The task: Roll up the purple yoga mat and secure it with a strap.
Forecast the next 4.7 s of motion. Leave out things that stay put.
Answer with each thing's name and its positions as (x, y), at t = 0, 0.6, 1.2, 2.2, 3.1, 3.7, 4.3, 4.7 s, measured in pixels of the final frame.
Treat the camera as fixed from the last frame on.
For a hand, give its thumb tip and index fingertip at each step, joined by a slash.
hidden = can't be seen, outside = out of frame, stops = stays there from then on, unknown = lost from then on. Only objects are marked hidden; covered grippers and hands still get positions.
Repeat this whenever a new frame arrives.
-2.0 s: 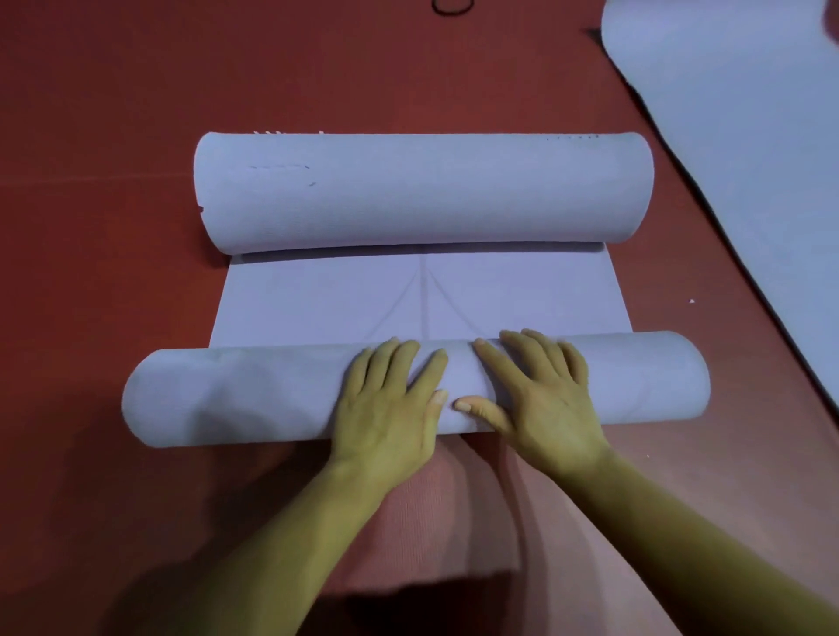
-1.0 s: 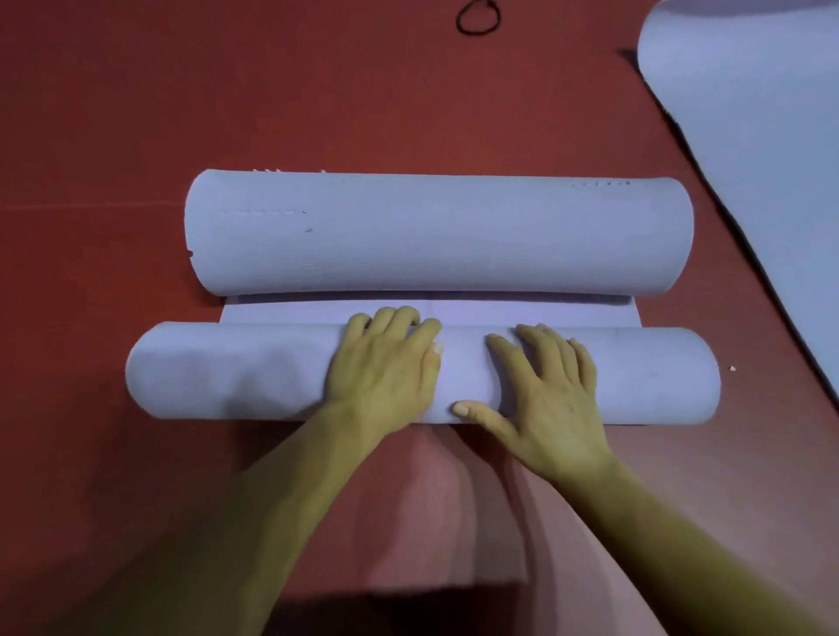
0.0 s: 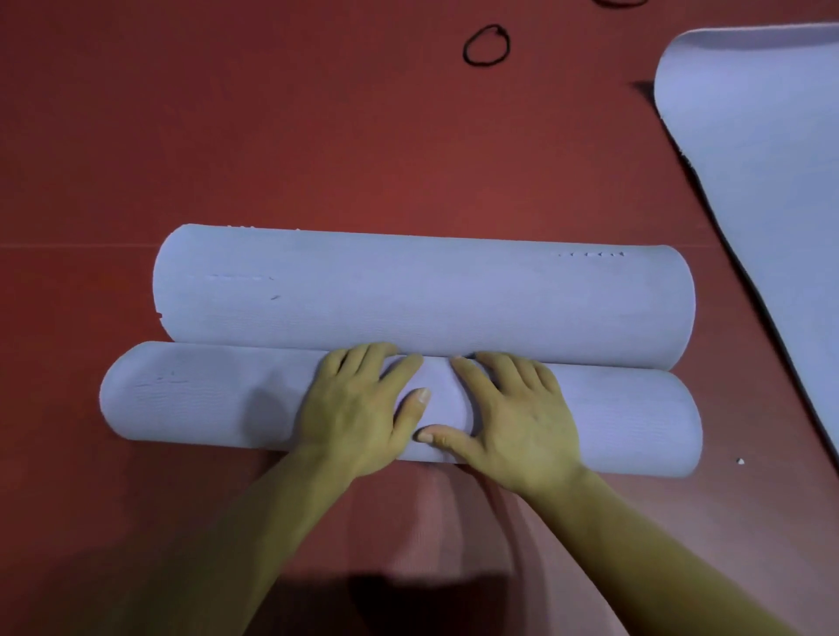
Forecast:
purple yoga mat: (417, 361) (418, 328) (410, 295) (401, 242) (423, 197) (436, 170) (428, 151) (426, 144)
left hand: (416, 385)/(404, 358) (420, 335)/(409, 279) (417, 317)/(411, 263) (416, 224)/(414, 182) (436, 155)/(409, 110) (432, 144)/(413, 107) (428, 95)/(415, 80) (427, 100)/(417, 70)
right hand: (424, 423)/(465, 364) (418, 371)/(465, 312) (416, 334)/(451, 294) (436, 212)/(457, 186) (447, 188)/(468, 166) (463, 144)/(483, 126) (451, 105)/(473, 88) (453, 112)/(473, 112)

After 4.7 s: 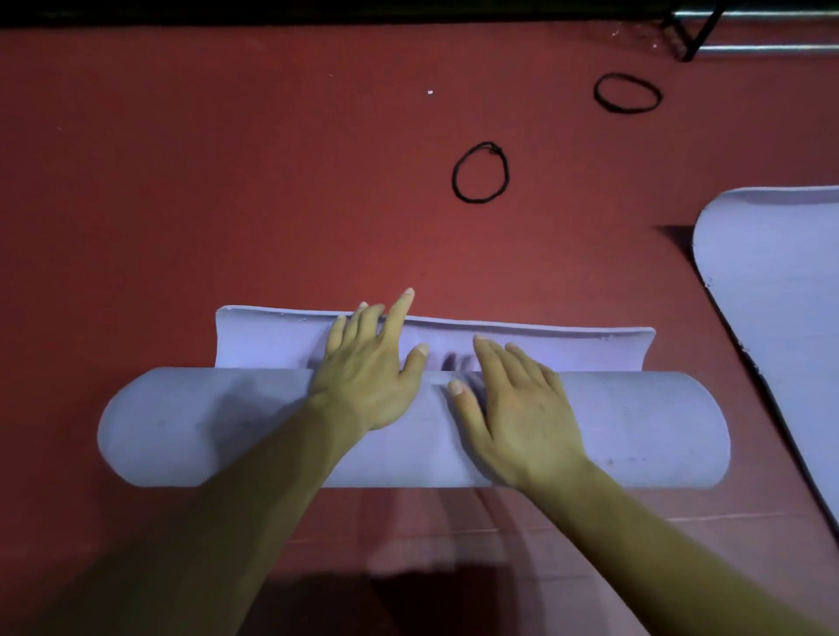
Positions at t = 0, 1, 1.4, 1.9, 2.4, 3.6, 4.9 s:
purple yoga mat: (422, 413) (418, 392) (422, 405) (425, 426) (402, 329) (423, 188) (425, 193)
black elastic loop strap: (480, 173) (480, 173) (480, 173) (480, 173) (480, 173) (480, 173) (479, 143)
left hand: (420, 343)/(404, 286) (442, 327)/(432, 307) (440, 341)/(422, 355) (429, 497)/(453, 361) (396, 374)/(424, 272) (435, 134)/(424, 139) (438, 116)/(423, 135)
right hand: (461, 381)/(485, 348) (455, 332)/(469, 339) (461, 347)/(473, 362) (465, 488)/(475, 367) (430, 373)/(454, 285) (474, 139)/(477, 154) (461, 162)/(465, 168)

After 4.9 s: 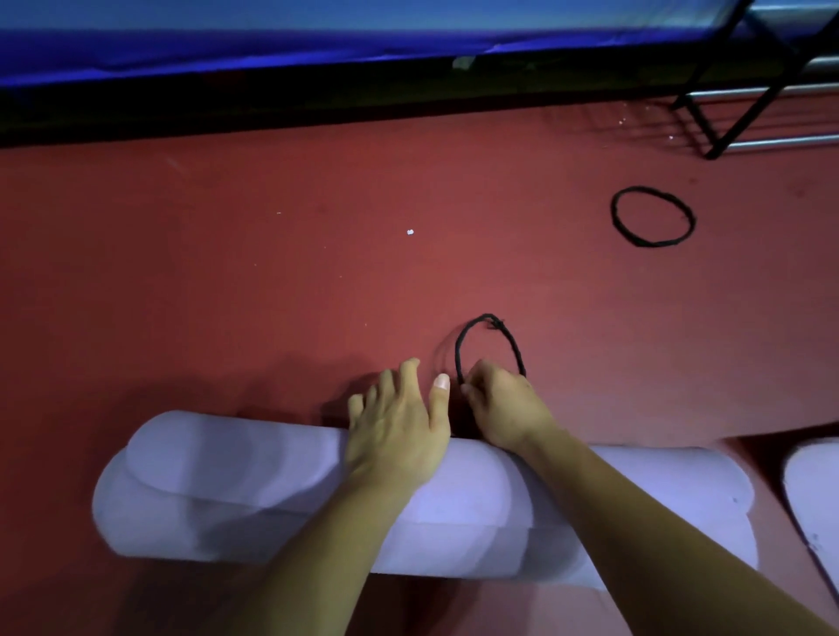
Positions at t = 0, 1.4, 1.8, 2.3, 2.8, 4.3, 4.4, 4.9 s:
purple yoga mat: (430, 502) (400, 594) (404, 594) (401, 585) (395, 569) hidden hidden hidden
black elastic loop strap: (489, 351) (638, 572) (669, 615) (696, 602) (686, 581) hidden hidden hidden
left hand: (439, 382)/(414, 360) (637, 570)/(580, 520) (699, 589)/(687, 505) (755, 590)/(666, 516) (781, 577)/(659, 511) unknown
right hand: (468, 385)/(474, 389) (692, 628)/outside (728, 631)/outside outside (781, 623)/(735, 622) unknown

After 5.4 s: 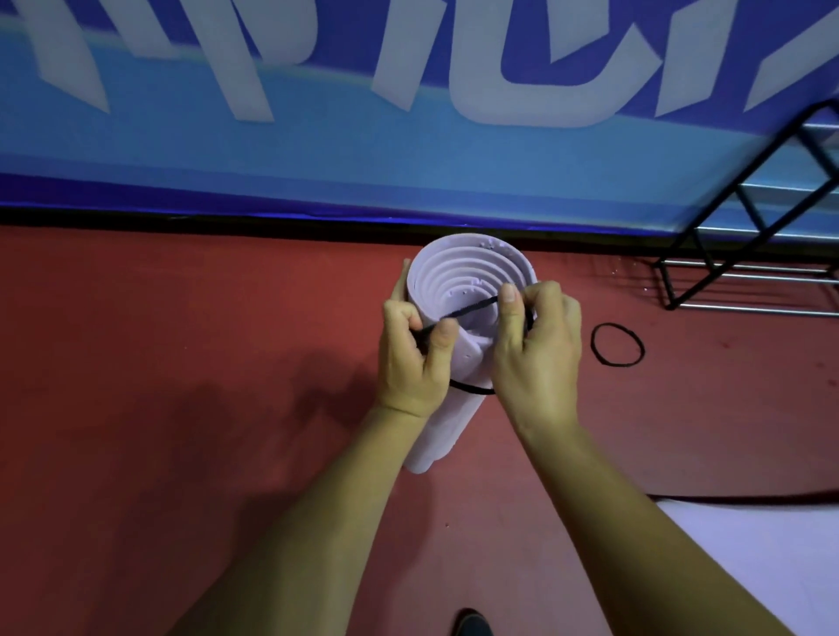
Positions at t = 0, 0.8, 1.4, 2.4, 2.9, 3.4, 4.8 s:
purple yoga mat: (456, 371) (436, 364) (434, 350) (459, 352) (456, 369) (455, 372) (442, 421)
black elastic loop strap: (469, 348) (443, 327) (443, 321) (468, 380) (460, 404) (460, 400) (450, 395)
left hand: (445, 305)/(420, 323) (416, 230)/(375, 279) (417, 261)/(401, 263) (420, 261)/(421, 279) (380, 290)/(392, 269) (470, 402)/(437, 295) (449, 418)/(391, 335)
right hand: (509, 290)/(510, 314) (510, 254)/(528, 292) (491, 236)/(516, 262) (526, 292)/(531, 264) (512, 337)/(532, 292) (453, 402)/(491, 288) (454, 414)/(503, 333)

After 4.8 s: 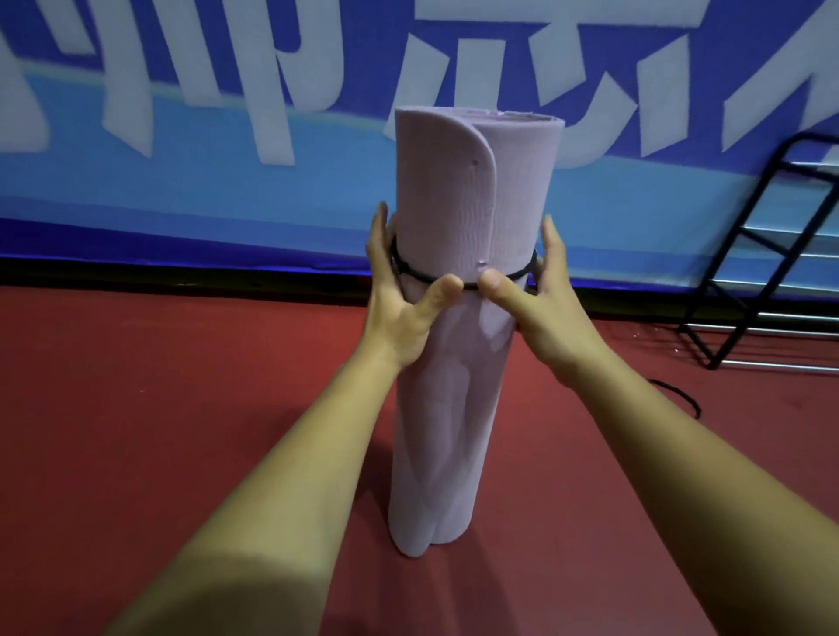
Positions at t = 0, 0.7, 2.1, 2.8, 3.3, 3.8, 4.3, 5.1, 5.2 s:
purple yoga mat: (455, 334) (453, 344) (448, 353) (449, 347) (447, 341) (446, 339) (449, 338) (448, 322) (448, 322)
black elastic loop strap: (465, 285) (459, 308) (451, 348) (451, 360) (448, 361) (449, 361) (450, 373) (449, 395) (449, 395)
left hand: (467, 266)/(388, 218) (455, 309)/(394, 247) (454, 339)/(391, 267) (452, 356)/(396, 288) (447, 364)/(396, 303) (452, 358)/(392, 287) (451, 368)/(390, 299) (453, 411)/(381, 374) (449, 413)/(371, 387)
right hand: (474, 278)/(529, 219) (454, 325)/(519, 256) (449, 348)/(502, 278) (451, 364)/(490, 308) (447, 373)/(490, 307) (449, 366)/(489, 310) (449, 378)/(484, 322) (461, 416)/(524, 374) (489, 429)/(535, 395)

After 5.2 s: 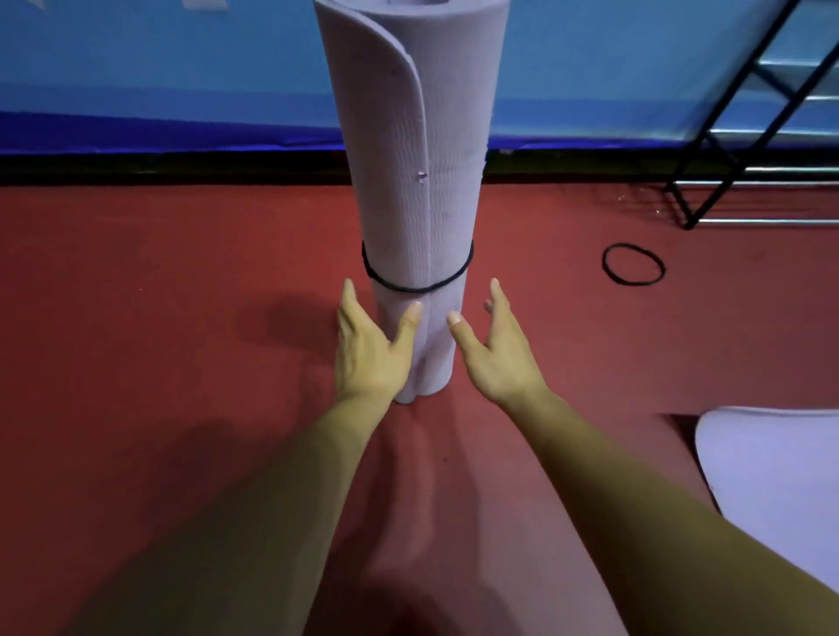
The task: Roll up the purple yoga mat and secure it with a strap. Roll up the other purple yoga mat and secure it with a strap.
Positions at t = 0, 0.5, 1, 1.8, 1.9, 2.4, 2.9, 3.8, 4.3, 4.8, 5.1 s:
left hand: (416, 305)/(347, 284) (603, 372)/(551, 344) outside unknown
right hand: (451, 316)/(497, 281) (620, 389)/(625, 350) outside unknown

